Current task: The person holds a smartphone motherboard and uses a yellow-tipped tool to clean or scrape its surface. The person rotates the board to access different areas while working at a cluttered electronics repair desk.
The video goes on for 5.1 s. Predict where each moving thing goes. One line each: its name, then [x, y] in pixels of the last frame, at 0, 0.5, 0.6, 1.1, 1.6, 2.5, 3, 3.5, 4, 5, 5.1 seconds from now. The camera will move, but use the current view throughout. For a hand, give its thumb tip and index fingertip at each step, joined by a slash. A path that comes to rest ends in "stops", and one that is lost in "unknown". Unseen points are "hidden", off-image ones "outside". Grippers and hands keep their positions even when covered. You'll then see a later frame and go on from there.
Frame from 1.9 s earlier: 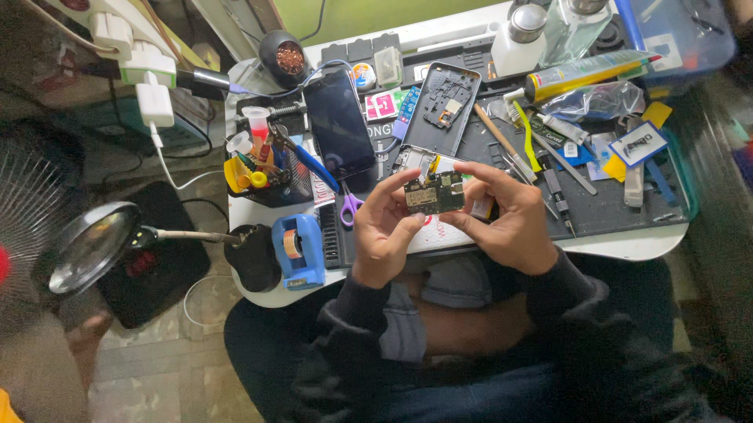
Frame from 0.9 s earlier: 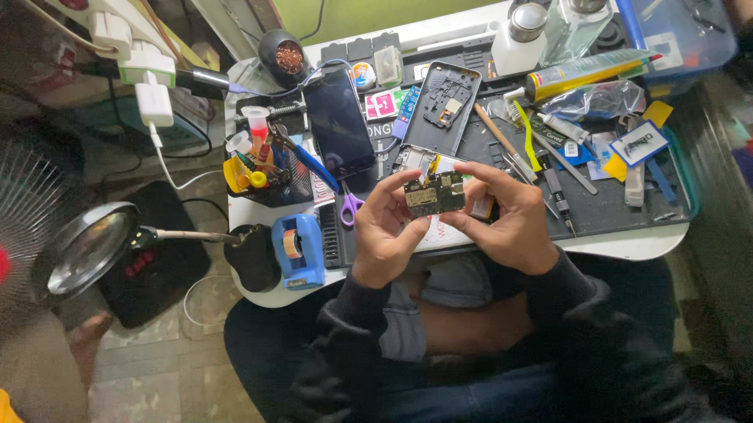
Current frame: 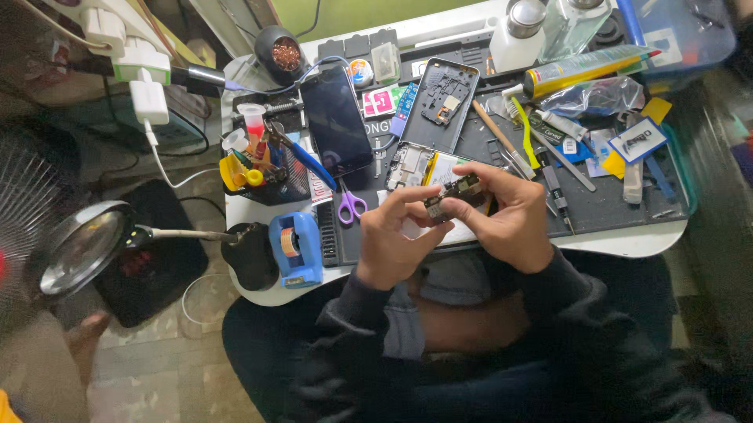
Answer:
left hand: [454, 227]/[436, 188] [451, 224]/[435, 186] [451, 223]/[435, 187] [448, 220]/[430, 173] [446, 223]/[424, 172] [450, 226]/[439, 186] stops
right hand: [442, 203]/[455, 168] [452, 191]/[457, 171] [464, 183]/[458, 170] [480, 173]/[458, 161] [482, 178]/[459, 161] [454, 200]/[460, 172] [454, 198]/[460, 173] [449, 198]/[460, 170] [452, 198]/[461, 172] [447, 210]/[459, 170] [446, 208]/[458, 169]

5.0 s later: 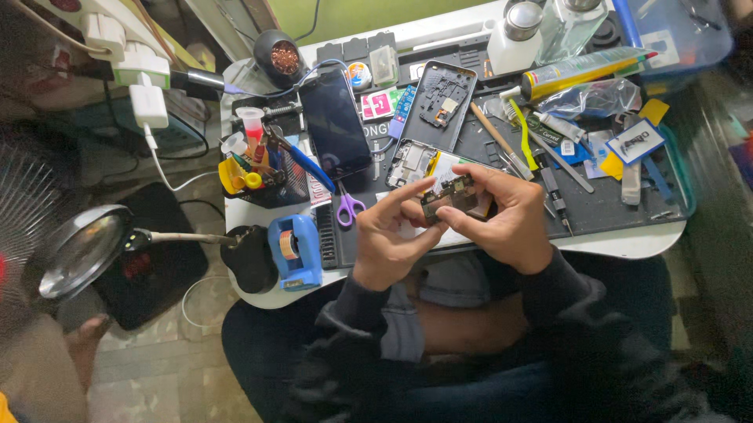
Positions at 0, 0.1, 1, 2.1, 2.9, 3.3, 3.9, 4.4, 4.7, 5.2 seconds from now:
left hand: [447, 224]/[432, 181] [446, 228]/[434, 185] [436, 215]/[433, 190] [439, 218]/[435, 193] stops

